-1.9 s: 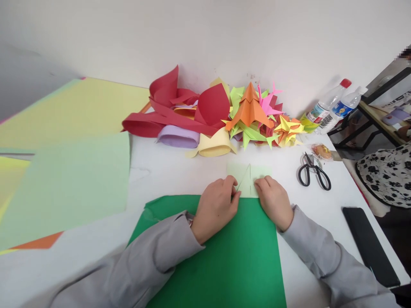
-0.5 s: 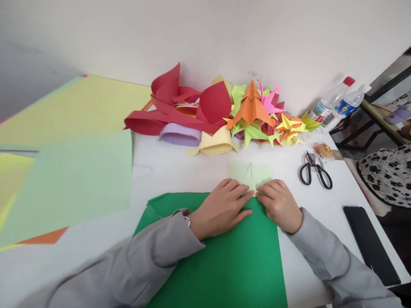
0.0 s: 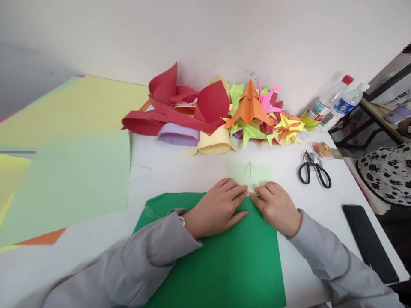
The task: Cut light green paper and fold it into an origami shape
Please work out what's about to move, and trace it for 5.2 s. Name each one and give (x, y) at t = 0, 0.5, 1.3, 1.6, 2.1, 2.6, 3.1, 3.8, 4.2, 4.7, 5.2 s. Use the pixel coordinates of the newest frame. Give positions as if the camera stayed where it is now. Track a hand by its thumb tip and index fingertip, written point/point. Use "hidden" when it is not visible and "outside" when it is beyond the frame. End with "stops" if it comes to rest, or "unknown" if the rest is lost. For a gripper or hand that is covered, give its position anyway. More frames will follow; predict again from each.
left hand: (247, 212)/(249, 197) (236, 196)/(238, 196) (234, 189)/(231, 197) (233, 186)/(231, 191) (250, 211)/(249, 203) (244, 215)/(250, 201) (254, 221)/(255, 199) (261, 225)/(258, 197) (264, 228)/(261, 196) (265, 227)/(262, 196) (265, 228)/(265, 196)
right hand: (253, 200)/(251, 198) (254, 199)/(250, 196) (253, 199)/(250, 196) (254, 199)/(251, 197) (253, 200)/(251, 196) (253, 200)/(251, 196) (264, 193)/(252, 195) (271, 185)/(260, 182) (265, 189)/(263, 181) (268, 190)/(267, 198) (265, 189)/(265, 195)

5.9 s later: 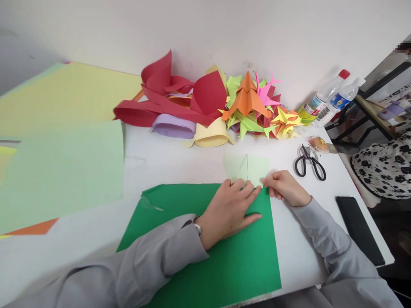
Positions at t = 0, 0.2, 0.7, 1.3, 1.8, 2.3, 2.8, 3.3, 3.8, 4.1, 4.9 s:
left hand: (261, 216)/(261, 188) (261, 218)/(259, 187) (260, 218)/(256, 187) (260, 218)/(256, 188) (254, 213)/(247, 188) (250, 205)/(247, 189) (246, 202)/(246, 193) (244, 183)/(251, 173) (243, 182)/(252, 167) (243, 182)/(251, 166) (246, 184)/(251, 168)
right hand: (261, 182)/(267, 189) (257, 185)/(266, 189) (259, 186)/(270, 188) (260, 182)/(262, 186) (256, 190)/(250, 186) (251, 197)/(248, 188) (247, 199)/(244, 188) (247, 194)/(244, 187) unknown

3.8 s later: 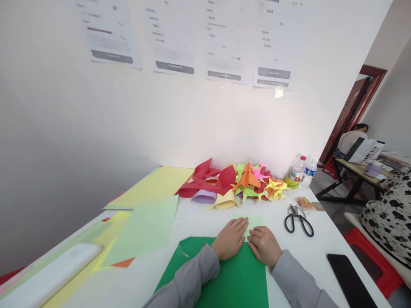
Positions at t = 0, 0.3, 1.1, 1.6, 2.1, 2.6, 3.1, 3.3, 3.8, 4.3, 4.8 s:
small light green folded paper: (252, 224) (250, 223) (250, 224) (250, 225) (244, 218) (246, 215) (247, 215) (247, 213) (246, 218) (248, 222) (248, 222)
left hand: (243, 237)/(251, 224) (244, 238)/(250, 224) (246, 240)/(250, 225) (245, 242)/(250, 233) (238, 227)/(248, 221) (236, 224)/(245, 217) (234, 224)/(244, 214) (236, 224)/(243, 212) (239, 226)/(245, 215) (242, 220)/(246, 219) (239, 219)/(242, 221)

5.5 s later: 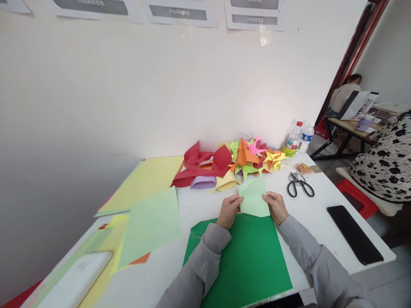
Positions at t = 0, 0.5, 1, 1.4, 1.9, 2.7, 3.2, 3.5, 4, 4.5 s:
small light green folded paper: (253, 197) (253, 197) (253, 197) (253, 197) (254, 197) (255, 202) stops

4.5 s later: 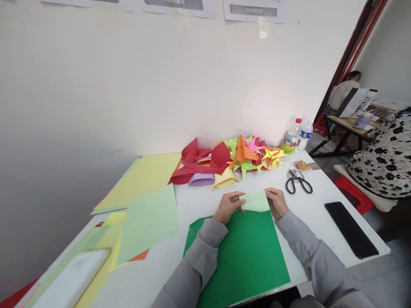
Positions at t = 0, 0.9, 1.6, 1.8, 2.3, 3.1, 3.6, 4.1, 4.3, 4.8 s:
left hand: (247, 201)/(246, 195) (248, 202)/(247, 197) (248, 202)/(247, 197) (248, 202)/(247, 196) (249, 202)/(248, 198) (247, 201)/(244, 201) (246, 197)/(245, 200) (252, 201)/(252, 202) stops
right hand: (263, 191)/(262, 193) (260, 193)/(261, 196) (264, 190)/(263, 196) (268, 187)/(262, 194) (258, 195)/(258, 196) (256, 199)/(257, 198) (257, 198)/(258, 196) (254, 201)/(255, 200) stops

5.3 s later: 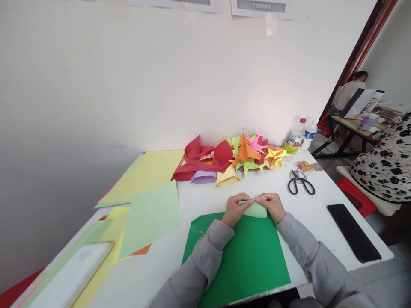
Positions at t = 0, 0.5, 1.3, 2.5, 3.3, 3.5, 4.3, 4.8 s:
small light green folded paper: (256, 208) (255, 207) (256, 202) (258, 200) (256, 195) (256, 197) (256, 198) (258, 202)
left hand: (254, 201)/(254, 203) (253, 199)/(252, 201) (246, 192)/(244, 201) (245, 193)/(247, 188) (251, 198)/(250, 204) (249, 196)/(250, 198) (249, 196)/(250, 199) (252, 199)/(253, 203)
right hand: (256, 200)/(256, 201) (261, 192)/(254, 197) (261, 194)/(262, 198) (263, 192)/(262, 191) (259, 199)/(260, 197) (258, 199)/(259, 199) (259, 198)/(260, 195) (261, 195)/(263, 195)

